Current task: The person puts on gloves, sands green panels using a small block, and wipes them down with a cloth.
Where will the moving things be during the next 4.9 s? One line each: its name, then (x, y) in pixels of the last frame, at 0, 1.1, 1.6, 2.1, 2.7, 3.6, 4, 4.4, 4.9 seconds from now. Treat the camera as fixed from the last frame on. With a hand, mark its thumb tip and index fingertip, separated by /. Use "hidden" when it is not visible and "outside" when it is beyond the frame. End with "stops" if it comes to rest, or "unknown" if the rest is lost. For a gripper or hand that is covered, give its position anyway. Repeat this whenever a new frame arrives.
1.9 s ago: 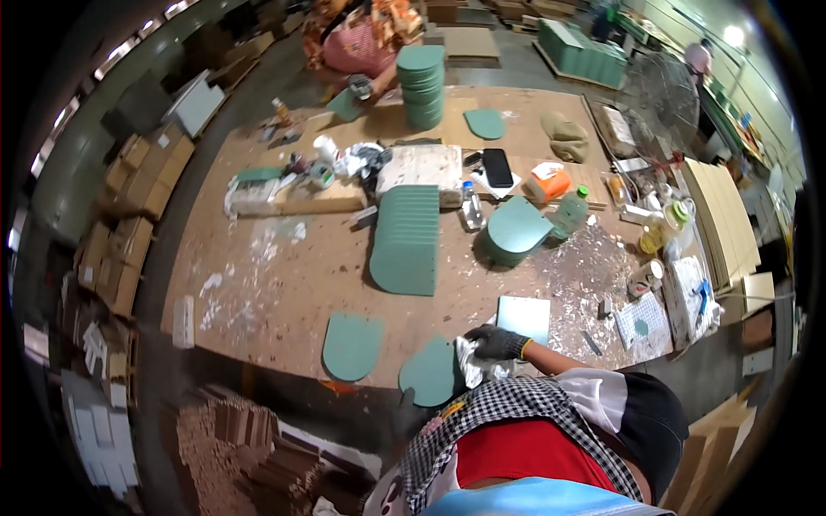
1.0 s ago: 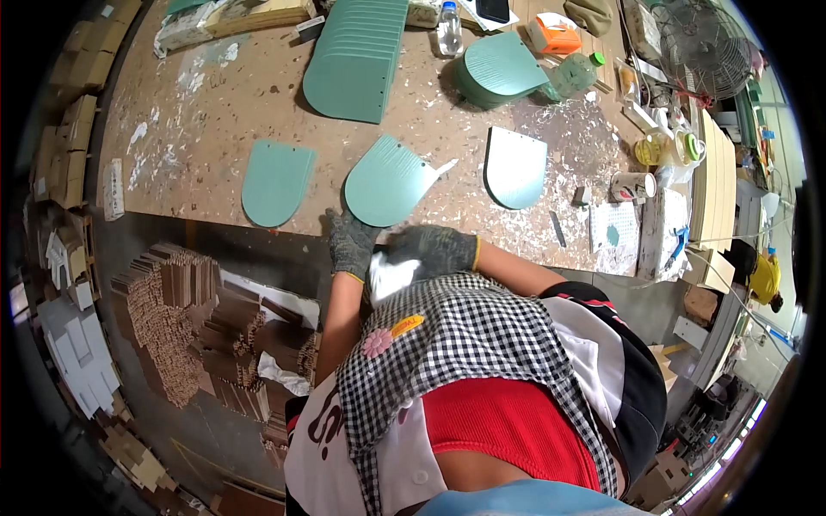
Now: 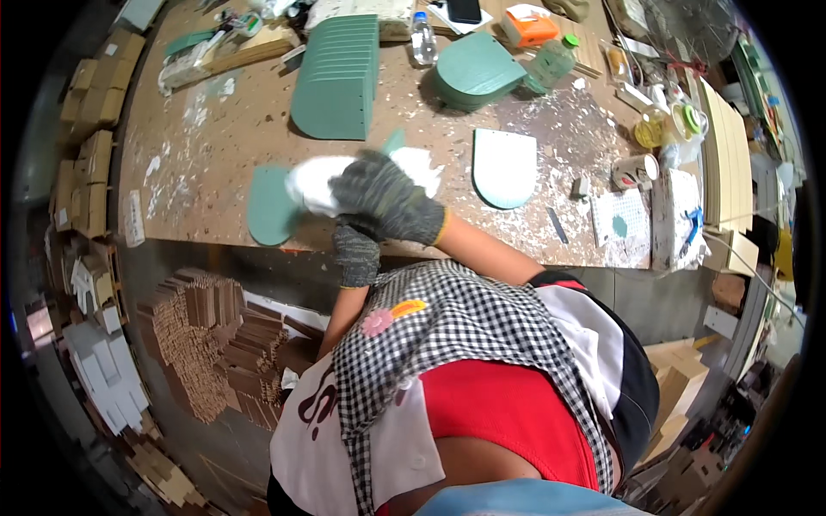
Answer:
white cloth: (320, 182) (359, 200) (379, 177) (362, 192) (447, 175) (494, 139) (370, 131) (267, 160) (473, 200)
green arched panel: (385, 174) (396, 190) (380, 207) (402, 167) (396, 164) (275, 196) (283, 193) (285, 206) hidden
left hand: (352, 212)/(358, 196) (371, 220)/(374, 206) (361, 222)/(366, 210) (384, 215)/(369, 200) (399, 227)/(414, 200) (253, 216)/(247, 212) (254, 210)/(241, 209) (262, 201)/(256, 193) (276, 195)/(271, 182)
right hand: (353, 202)/(342, 180) (382, 221)/(366, 202) (396, 214)/(390, 193) (372, 200)/(369, 183) (443, 149)/(430, 147) (511, 134)/(505, 125) (368, 167)/(373, 127) (286, 177)/(283, 167) (486, 160)/(487, 167)

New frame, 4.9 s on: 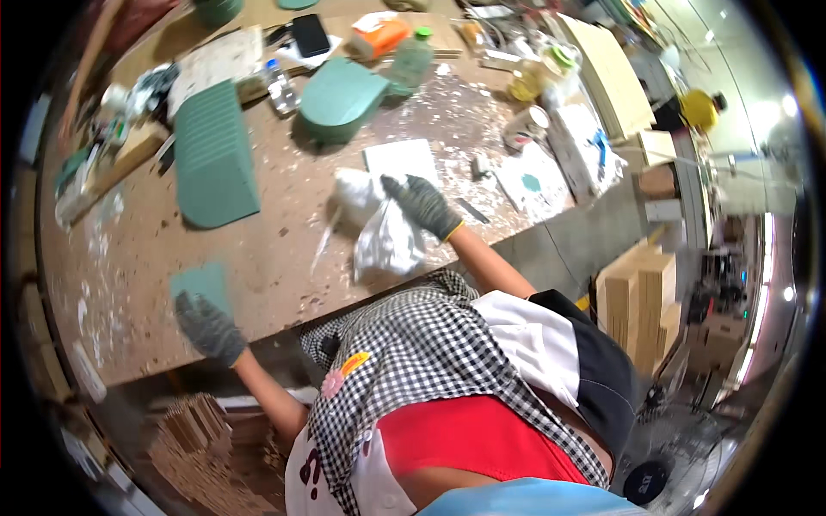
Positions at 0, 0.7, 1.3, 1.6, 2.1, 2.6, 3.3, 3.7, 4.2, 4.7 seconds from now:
white cloth: (383, 226) (373, 235) (353, 289) (395, 141) (376, 143) (417, 148) (385, 128) (420, 40) (400, 35) (483, 103)
green arched panel: (401, 168) (365, 264) (331, 284) (335, 256) (339, 240) (338, 239) (320, 252) (302, 257) (298, 252) (297, 252)
green-capped plastic bottle: (409, 62) (409, 62) (409, 62) (409, 62) (409, 62) (409, 62) (409, 62) (408, 69) (401, 71) (478, 65)
left hand: (201, 303)/(191, 292) (329, 258)/(329, 257) (334, 323)/(314, 308) (333, 284)/(303, 272) (331, 274)/(317, 255) (324, 264)/(318, 251) (310, 281)/(301, 258) (297, 286)/(279, 267) stops
right hand: (380, 183)/(383, 188) (384, 199)/(393, 198) (354, 259)/(362, 252) (387, 183)/(392, 160) (367, 171)/(363, 162) (426, 171)/(423, 161) (412, 122)/(407, 97) (426, 43)/(425, 28) (407, 41)/(420, 32) (508, 74)/(493, 67)

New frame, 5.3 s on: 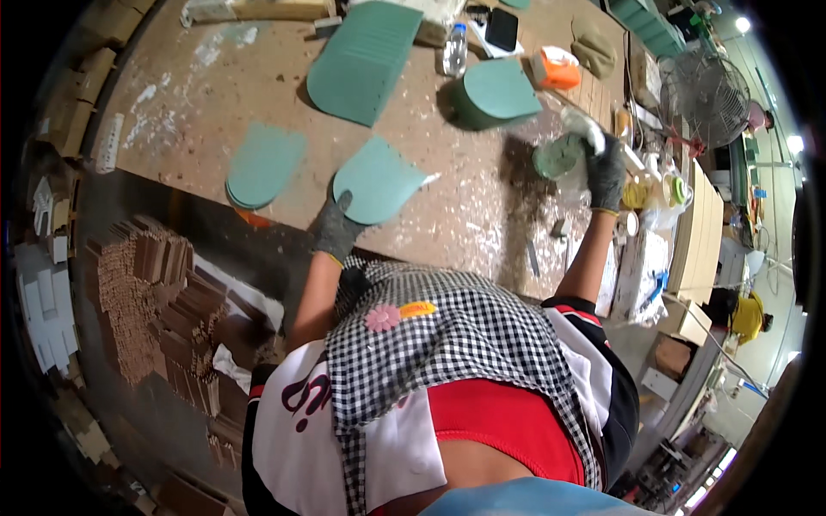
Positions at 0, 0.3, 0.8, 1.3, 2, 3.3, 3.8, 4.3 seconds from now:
white cloth: (581, 133) (508, 154) (387, 204) (387, 189) (429, 171) (403, 138) (390, 201) (415, 164)
green arched panel: (377, 182) (377, 184) (375, 178) (369, 176) (380, 184) (385, 209) (377, 190) (370, 192)
left hand: (354, 194)/(353, 177) (359, 195)/(354, 179) (358, 199)/(349, 187) (358, 195)/(360, 191) (367, 192)/(365, 185) (367, 228)/(354, 212) (346, 217)/(348, 220) (353, 210)/(355, 213)
right hand: (588, 140)/(602, 135) (501, 177)/(515, 158) (393, 248)/(393, 206) (387, 244)/(381, 209) (415, 218)/(419, 193) (391, 161)/(396, 152) (377, 248)/(369, 217) (392, 176)/(395, 152)

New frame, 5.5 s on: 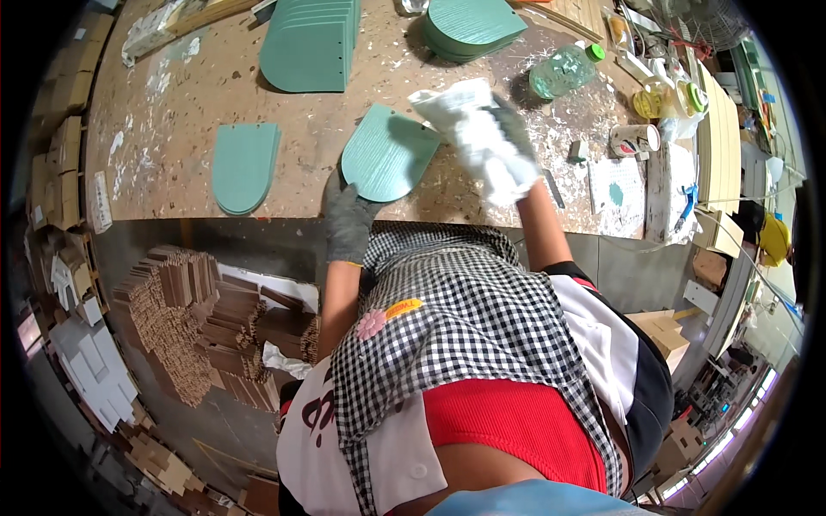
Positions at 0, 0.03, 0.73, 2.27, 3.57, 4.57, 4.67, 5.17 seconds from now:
white cloth: (478, 135) (456, 144) (427, 150) (410, 56) (315, 220) (511, 23) (492, 28) (474, 40)
green arched panel: (388, 154) (386, 153) (377, 149) (337, 143) (243, 174) hidden hidden hidden
thick stack of green panels: (471, 26) (471, 26) (471, 26) (471, 26) (471, 26) (460, 9) (456, 11) (447, 21)
left hand: (363, 184)/(351, 162) (363, 185)/(356, 166) (348, 171)/(358, 164) (302, 158)/(296, 138) (212, 174)/(210, 171) (426, 44)/(417, 27) (437, 37)/(429, 21) (428, 35)/(419, 20)
right hand: (489, 116)/(473, 103) (465, 130)/(453, 109) (427, 130)/(425, 101) (413, 70)/(416, 33) (274, 206)/(280, 189) (487, 1)/outside (480, 1)/(504, 2) (469, 25)/(496, 19)

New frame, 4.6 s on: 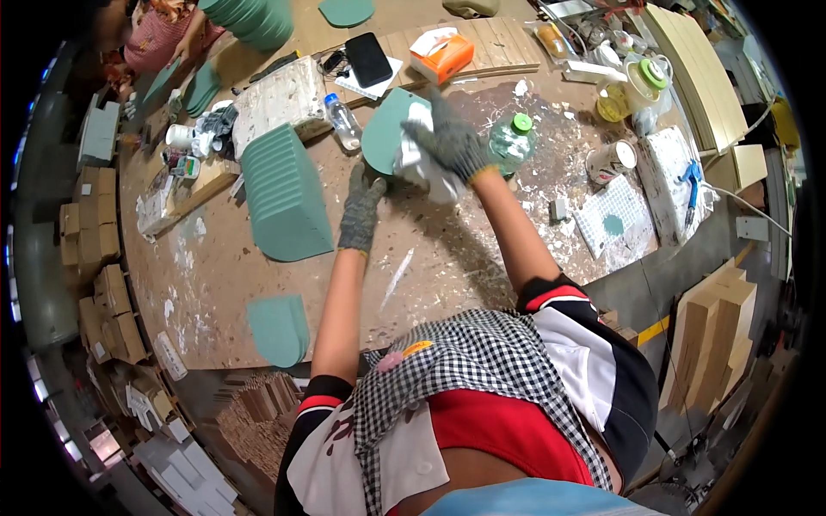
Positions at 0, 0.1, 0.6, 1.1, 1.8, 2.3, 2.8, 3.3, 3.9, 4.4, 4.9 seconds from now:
white cloth: (423, 157) (420, 155) (412, 175) (418, 219) (459, 233) (467, 231) stops
small stack of green panels: (277, 329) (277, 329) (277, 329) (277, 329) (277, 329) (277, 329) (277, 329) (277, 329) (307, 331) (330, 340) (339, 309)
thick stack of green panels: (394, 132) (394, 130) (393, 141) (403, 155) (409, 154) (423, 151) (424, 136) (401, 147) stops
left hand: (382, 179)/(371, 161) (388, 168)/(377, 149) (383, 163)/(371, 148) (358, 180)/(358, 168) (371, 176)/(355, 164) (420, 112)/(405, 100) (417, 97)/(402, 102) (257, 287)/(244, 271) (289, 326)/(285, 326) (323, 352)/(315, 338) (362, 310)/(331, 293)
right hand: (405, 124)/(437, 91) (406, 115)/(432, 94) (408, 145)/(432, 119) (414, 213)/(427, 173) (449, 209)/(464, 180) (446, 165)/(435, 166) (446, 134)/(443, 142) (372, 283)/(364, 277) (305, 320)/(320, 293) (333, 330)/(341, 315) (370, 309)/(344, 270)

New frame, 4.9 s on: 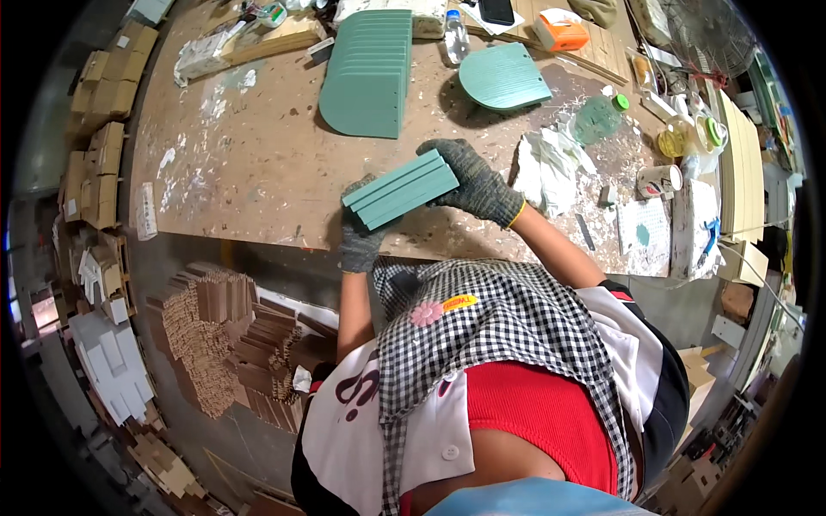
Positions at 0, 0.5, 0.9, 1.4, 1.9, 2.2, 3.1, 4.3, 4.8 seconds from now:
white cloth: (551, 168) (551, 168) (551, 168) (551, 168) (563, 156) (453, 122) (528, 170) stops
small stack of green panels: (400, 190) (407, 194) (404, 187) (428, 159) (432, 156) (431, 153) (427, 161) (445, 148) (445, 146)
small sanding block: (607, 195) (607, 195) (607, 195) (607, 195) (607, 195) (607, 195) (607, 195) (473, 119) (472, 143)
left hand: (395, 217)/(375, 184) (390, 199)/(374, 169) (390, 196)/(375, 166) (392, 189)/(384, 117) (418, 181)/(388, 139) (436, 160)/(412, 136) (398, 181)/(376, 129) (429, 184)/(413, 126) (436, 181)/(414, 133)
right hand: (428, 205)/(421, 152) (425, 226)/(430, 141) (422, 214)/(427, 146) (426, 196)/(431, 143) (537, 170)/(543, 156) (433, 165)/(426, 140) (575, 183)/(582, 175) (487, 122)/(468, 114) (477, 153)/(467, 131)

